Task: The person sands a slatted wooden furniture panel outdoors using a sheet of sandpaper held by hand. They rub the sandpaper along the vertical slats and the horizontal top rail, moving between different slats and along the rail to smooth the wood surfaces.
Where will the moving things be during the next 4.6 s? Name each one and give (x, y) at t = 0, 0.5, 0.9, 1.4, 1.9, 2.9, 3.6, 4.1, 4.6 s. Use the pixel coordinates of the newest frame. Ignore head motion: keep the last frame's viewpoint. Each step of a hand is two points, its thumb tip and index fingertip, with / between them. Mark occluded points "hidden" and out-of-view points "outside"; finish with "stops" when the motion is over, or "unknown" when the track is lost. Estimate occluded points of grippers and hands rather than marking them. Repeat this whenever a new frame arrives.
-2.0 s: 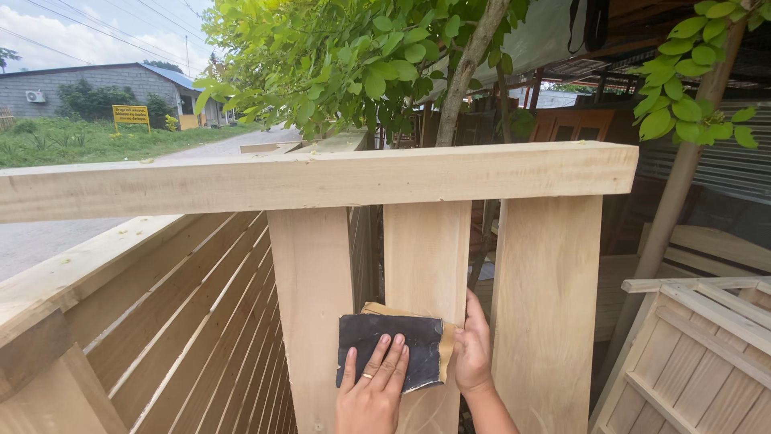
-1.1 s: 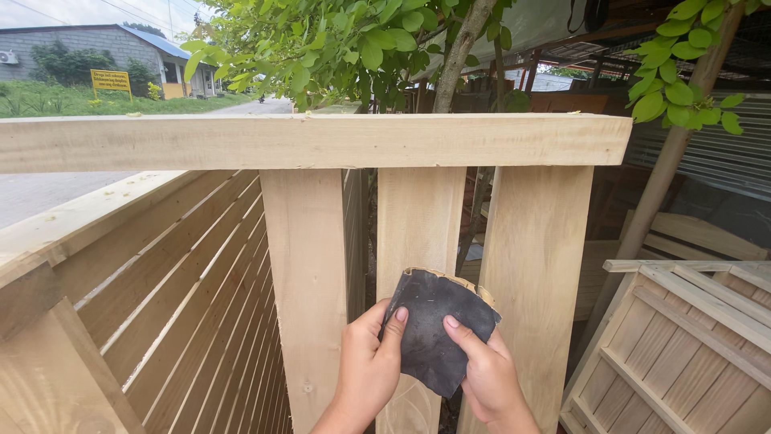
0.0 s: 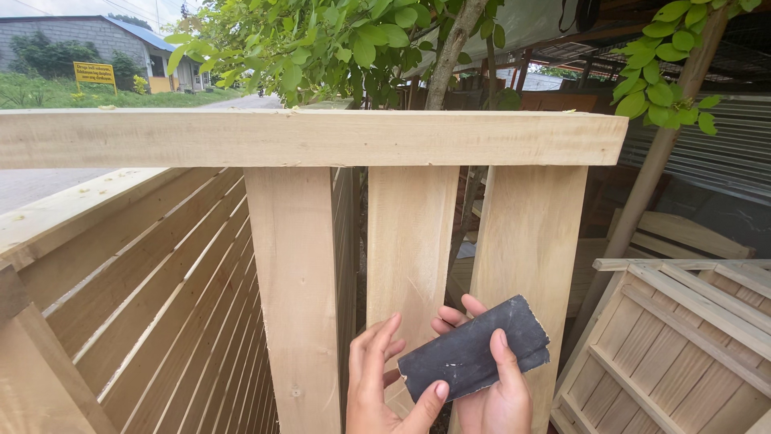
black sandpaper sheet: (473, 351) (443, 337) (451, 315) (410, 234) (424, 258) (391, 203) (418, 220) (443, 194) (436, 207)
left hand: (442, 390)/(407, 326) (418, 359)/(406, 329) (426, 358)/(410, 323) (343, 222)/(286, 174) (343, 229)/(294, 181) (340, 235)/(279, 187) (336, 235)/(275, 184) (342, 236)/(282, 186) (344, 239)/(284, 188)
right hand: (500, 330)/(468, 303) (473, 344)/(477, 309) (443, 320)/(459, 295) (415, 259)/(399, 233) (412, 257)/(398, 236) (401, 216)/(385, 194) (420, 231)/(406, 215) (428, 200)/(409, 177) (431, 223)/(417, 209)

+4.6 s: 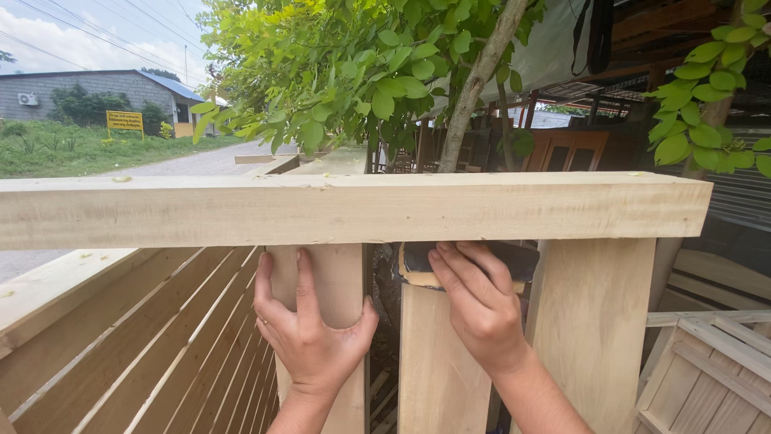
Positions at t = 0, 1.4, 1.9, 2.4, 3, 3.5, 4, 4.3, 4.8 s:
black sandpaper sheet: (463, 265) (463, 315) (478, 286) (429, 286) (439, 337) (465, 351) (440, 341) (449, 375) (433, 401)
left hand: (361, 301)/(297, 250) (342, 305)/(275, 255) (340, 305)/(274, 255) (344, 301)/(280, 250) (355, 304)/(293, 252) stops
right hand: (457, 283)/(441, 268) (450, 351)/(461, 312) (457, 334)/(468, 299) (429, 344)/(433, 309) (448, 355)/(438, 329) (448, 354)/(440, 332) (439, 353)/(433, 330) (436, 377)/(427, 350) (429, 392)/(420, 372)

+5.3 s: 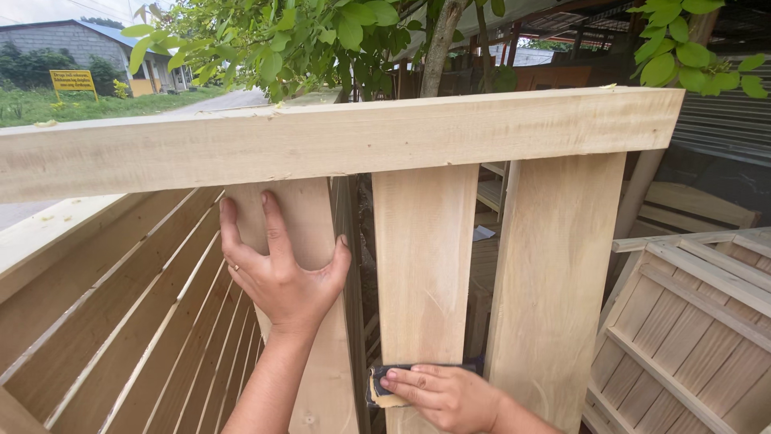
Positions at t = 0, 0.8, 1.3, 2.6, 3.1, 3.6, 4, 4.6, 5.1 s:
black sandpaper sheet: (412, 383) (421, 183) (466, 336) (455, 262) (474, 376) (465, 266) (471, 257) (475, 276) (480, 274)
left hand: (335, 239)/(266, 191) (344, 322)/(327, 285) (375, 339)/(356, 299) (404, 303)/(368, 284) (425, 315)/(362, 288) (466, 267)/(457, 259) (480, 268)/(457, 244) (479, 290)/(458, 256) (480, 277)/(461, 240)
right hand: (411, 399)/(388, 381) (437, 232)/(426, 219) (456, 374)/(460, 347) (446, 292)/(460, 261) (482, 384)/(474, 364) (552, 269)/(573, 253) (537, 261)/(555, 252) (532, 262)/(551, 254) (529, 260)/(550, 246)

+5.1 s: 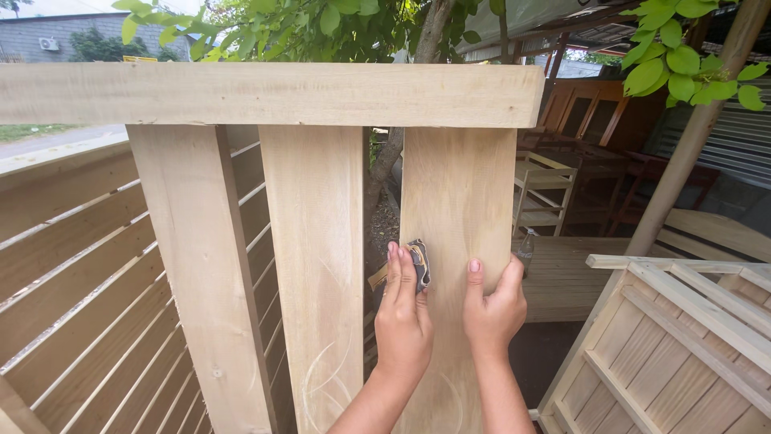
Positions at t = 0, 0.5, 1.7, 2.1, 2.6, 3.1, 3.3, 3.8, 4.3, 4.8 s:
black sandpaper sheet: (416, 266) (399, 244) (403, 221) (398, 320) (423, 310) (418, 286) (413, 310) (408, 333) (414, 302) (404, 279)
left hand: (417, 270)/(398, 229) (406, 264)/(393, 235) (409, 246)/(397, 221) (402, 317)/(393, 291) (413, 323)/(408, 286) (412, 312)/(405, 277) (408, 323)/(403, 286) (406, 335)/(404, 296) (408, 313)/(404, 271) (406, 281)/(398, 246)
right hand: (474, 260)/(502, 249) (473, 259)/(502, 250) (482, 264)/(505, 249) (466, 270)/(506, 248) (462, 273)/(507, 248) (465, 276)/(503, 247) stops

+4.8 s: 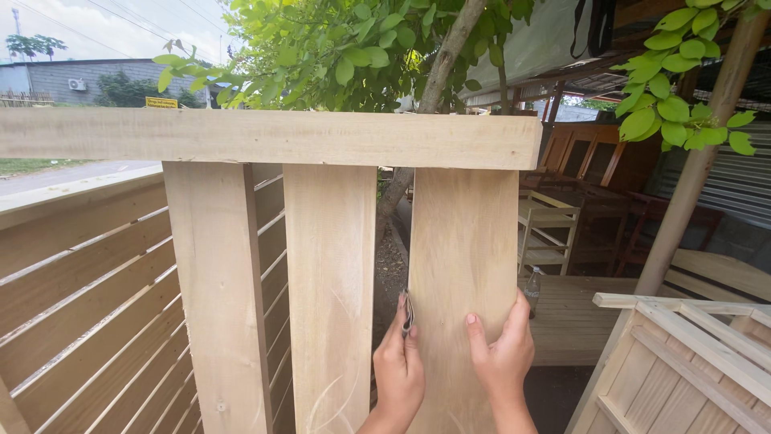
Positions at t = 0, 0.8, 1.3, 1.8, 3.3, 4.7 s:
black sandpaper sheet: (407, 313) (389, 383) (334, 334) (373, 283) (389, 295) (253, 268)
left hand: (410, 316)/(402, 280) (375, 362)/(378, 352) (332, 311)/(310, 288) (305, 269)/(282, 212) (295, 283)/(275, 230) (164, 283)/(156, 253)
right hand: (470, 316)/(514, 286) (432, 356)/(457, 307) (314, 330)/(349, 280) (350, 289)/(346, 261) (355, 291)/(347, 267) (228, 293)/(203, 280)

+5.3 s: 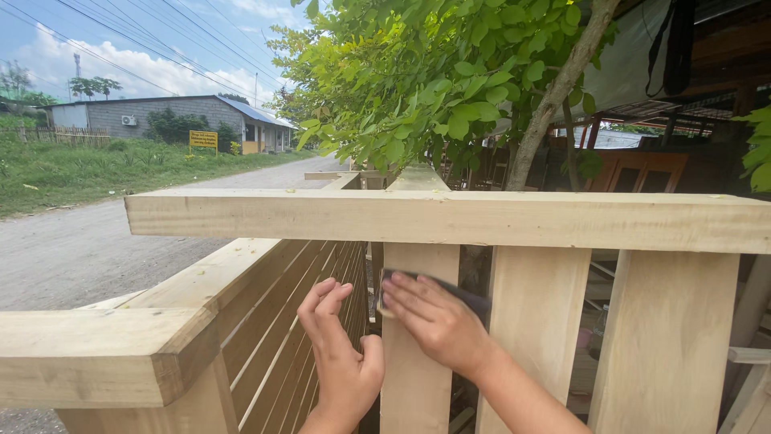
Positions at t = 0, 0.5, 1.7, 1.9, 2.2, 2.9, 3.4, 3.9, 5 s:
black sandpaper sheet: (431, 298) (545, 192) (540, 234) (445, 220) (670, 237) (496, 223) (505, 216) (491, 222) (496, 220)
left hand: (361, 335)/(344, 289) (393, 253)/(381, 179) (370, 228)/(367, 193) (365, 225)/(360, 190) (365, 232)/(365, 194) (371, 223)/(369, 191) (371, 226)/(369, 194) (375, 230)/(370, 193) (375, 231)/(372, 197)
right hand: (403, 318)/(387, 300) (538, 221)/(536, 192) (469, 203)/(470, 189) (402, 214)/(401, 193) (589, 202)/(584, 195) (430, 199)/(431, 190) (438, 211)/(442, 209) (424, 213)/(418, 197) (429, 217)/(426, 200)

